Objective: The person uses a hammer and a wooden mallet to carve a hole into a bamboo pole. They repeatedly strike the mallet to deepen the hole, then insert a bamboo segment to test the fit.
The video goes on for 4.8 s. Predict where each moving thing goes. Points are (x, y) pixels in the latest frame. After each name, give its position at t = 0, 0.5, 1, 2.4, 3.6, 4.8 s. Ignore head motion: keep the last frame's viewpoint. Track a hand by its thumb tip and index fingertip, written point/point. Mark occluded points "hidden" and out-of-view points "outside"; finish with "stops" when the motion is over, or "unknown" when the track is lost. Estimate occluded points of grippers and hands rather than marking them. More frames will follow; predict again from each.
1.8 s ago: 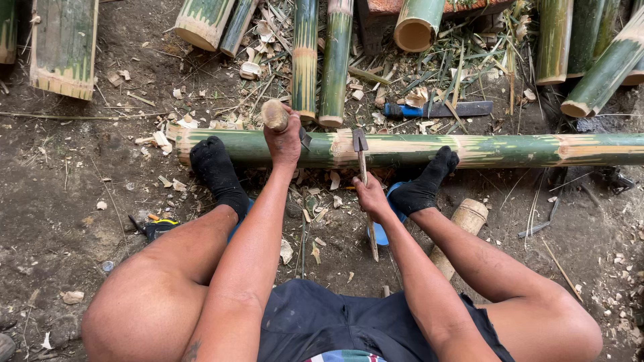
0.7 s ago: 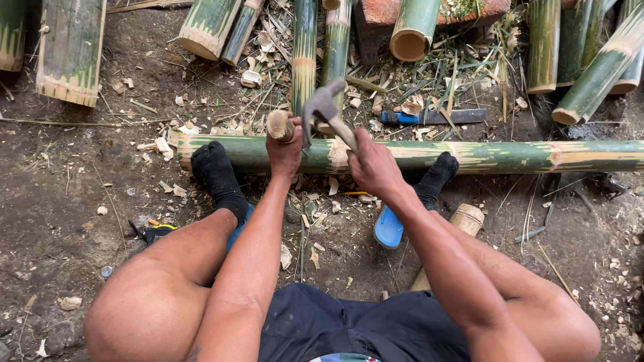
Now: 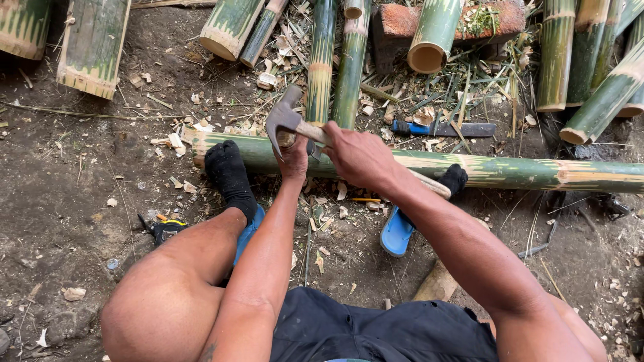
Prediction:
claw hammer with wooden handle: (320, 136) (299, 121) (294, 130) (149, 23) (378, 174) (529, 166)
chisel with thick wooden handle: (295, 144) (291, 139) (285, 141) hidden (294, 126) (375, 132)
left hand: (306, 130)/(296, 122) (304, 133)/(293, 120) (300, 134)/(289, 124) (308, 140)/(294, 130) (298, 109)/(298, 111) (381, 148)/(387, 128)
right hand: (324, 149)/(335, 139) (307, 132)/(319, 126) (299, 134)/(312, 136) (242, 97)/(253, 82) (369, 177)/(374, 183) (460, 173)/(469, 167)

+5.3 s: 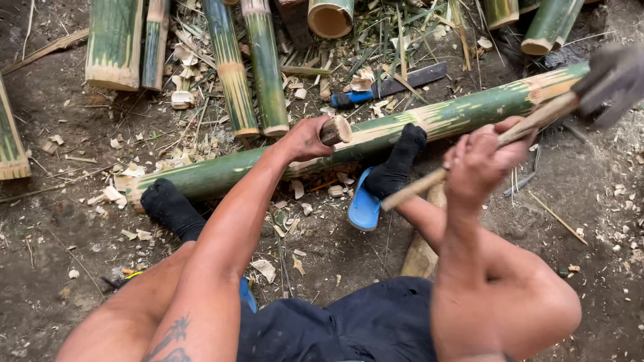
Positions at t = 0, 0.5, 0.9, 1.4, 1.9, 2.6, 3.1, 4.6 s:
claw hammer with wooden handle: (528, 126) (516, 121) (389, 143) (362, 173) (352, 168) (354, 173) (338, 169) (183, 119)
chisel with thick wooden handle: (328, 134) (325, 133) (322, 133) (323, 138) (323, 139) (272, 87) (211, 127) (222, 135)
left hand: (330, 150)/(334, 127) (328, 150)/(331, 126) (324, 155)/(329, 127) (321, 154)/(326, 132) (326, 155)/(326, 131) (292, 73)/(267, 59) (211, 109)/(204, 107) (237, 128)/(231, 123)
right hand: (462, 132)/(467, 128) (470, 129)/(477, 125) (386, 167)/(388, 159) (358, 185)/(361, 182) (344, 180)/(350, 174) (346, 183)/(346, 180) (332, 183)/(332, 178) (205, 130)/(196, 113)

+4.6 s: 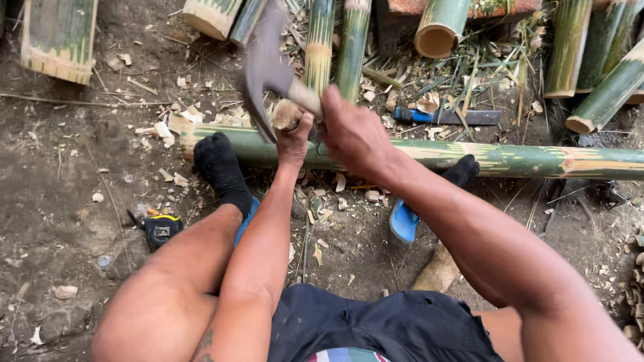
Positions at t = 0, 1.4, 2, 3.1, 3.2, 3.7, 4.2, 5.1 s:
claw hammer with wooden handle: (307, 99) (318, 105) (336, 123) (425, 176) (437, 172) (430, 173) (426, 172) (625, 179)
chisel with thick wooden handle: (291, 122) (292, 125) (295, 125) (367, 104) (367, 104) (390, 134) (388, 138) (385, 135)
left hand: (308, 119)/(302, 113) (307, 123)/(299, 117) (314, 120)/(304, 110) (385, 114)/(378, 91) (384, 115)/(380, 91) (394, 153)/(400, 132) (390, 155)/(396, 132) (384, 153)/(386, 134)
right hand: (322, 114)/(322, 96) (341, 125)/(344, 117) (357, 146)/(357, 138) (411, 188)/(413, 184) (423, 186)/(425, 183) (426, 188)/(426, 185) (425, 180)/(439, 174) (538, 165)/(546, 161)

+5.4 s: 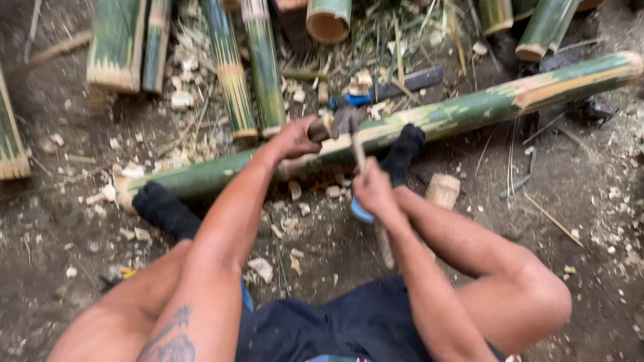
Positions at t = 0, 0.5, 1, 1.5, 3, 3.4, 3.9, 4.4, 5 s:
claw hammer with wooden handle: (360, 161) (342, 172) (338, 179) (331, 179) (179, 185) (89, 199) (109, 178) (264, 162) (336, 179)
chisel with thick wooden handle: (316, 132) (312, 143) (267, 108) (217, 165) (236, 170) (239, 175) (239, 173) (238, 174) (245, 172)
left hand: (322, 152)/(323, 131) (313, 155)/(317, 133) (283, 117)/(268, 92) (219, 157)/(196, 151) (252, 159)/(243, 158) (245, 166)/(237, 159) (255, 162)/(236, 158) (253, 165)/(242, 158) (259, 168)/(251, 162)
right hand: (360, 174)/(364, 168) (338, 184)/(342, 179) (329, 193)/(334, 191) (328, 196)/(329, 191) (211, 188)/(200, 171) (165, 215)/(161, 197) (183, 194)/(178, 183) (292, 182)/(292, 167) (334, 193)/(335, 189)

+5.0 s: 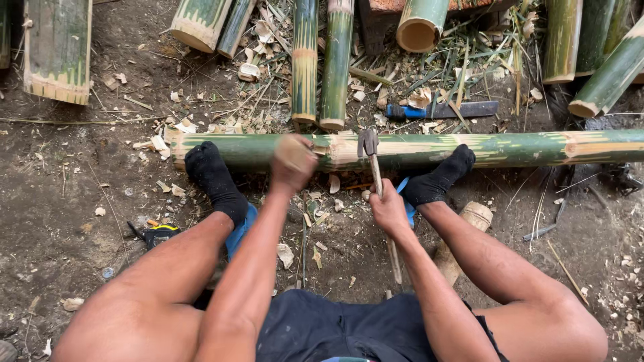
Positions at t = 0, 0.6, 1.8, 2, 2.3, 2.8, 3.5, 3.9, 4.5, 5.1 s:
claw hammer with wooden handle: (377, 181) (398, 186) (487, 182) (414, 167) (518, 198) (399, 196) (374, 199) (404, 187) (434, 150) (409, 161)
chisel with thick wooden handle: (297, 153) (332, 96) (374, 144) (370, 146) (373, 150) (373, 156) (326, 124) (344, 110) (370, 134) (365, 133)
left hand: (311, 152)/(305, 144) (354, 107)/(333, 74) (369, 163)/(378, 142) (364, 166)/(374, 140) (367, 168)/(376, 147) (368, 174)/(376, 153) (342, 135)/(335, 112) (355, 122)/(347, 93) (370, 149)/(375, 127) (370, 153)/(373, 131)
right hand: (373, 193)/(374, 190) (390, 203)/(390, 199) (435, 182)/(442, 178) (411, 191)/(415, 184) (436, 184)/(443, 178) (407, 199)/(413, 194) (370, 216)/(375, 201) (395, 202)/(397, 199) (411, 170)/(419, 155) (407, 179)/(410, 173)

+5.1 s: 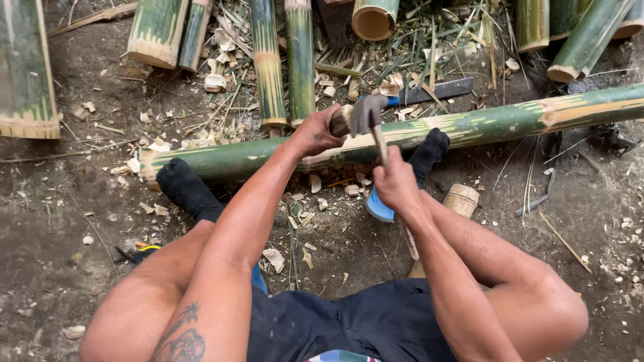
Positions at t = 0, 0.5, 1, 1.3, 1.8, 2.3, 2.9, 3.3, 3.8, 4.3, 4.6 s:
claw hammer with wooden handle: (381, 147) (431, 134) (454, 131) (369, 139) (358, 135) (357, 137) (355, 158) (373, 145) (398, 96) (410, 98) (422, 103)
chisel with thick wooden handle: (336, 124) (301, 94) (305, 96) (332, 119) (323, 121) (318, 119) (298, 135) (285, 91) (284, 90) (293, 92) (297, 92)
left hand: (344, 143)/(344, 121) (315, 105)/(306, 79) (325, 112)/(315, 80) (344, 135)/(346, 109) (335, 133)/(332, 110) (330, 134)/(326, 113) (311, 144)/(300, 117) (302, 92)/(282, 72) (301, 91)/(283, 77) (307, 94)/(294, 81) (314, 96)/(298, 78)
right hand: (382, 166)/(384, 159) (416, 150)/(419, 144) (433, 148)/(439, 142) (378, 145)/(383, 135) (365, 152)/(370, 142) (365, 147)/(374, 139) (353, 176)/(358, 169) (368, 160)/(370, 154) (389, 116)/(390, 113) (392, 108)/(398, 104) (403, 112)/(409, 109)

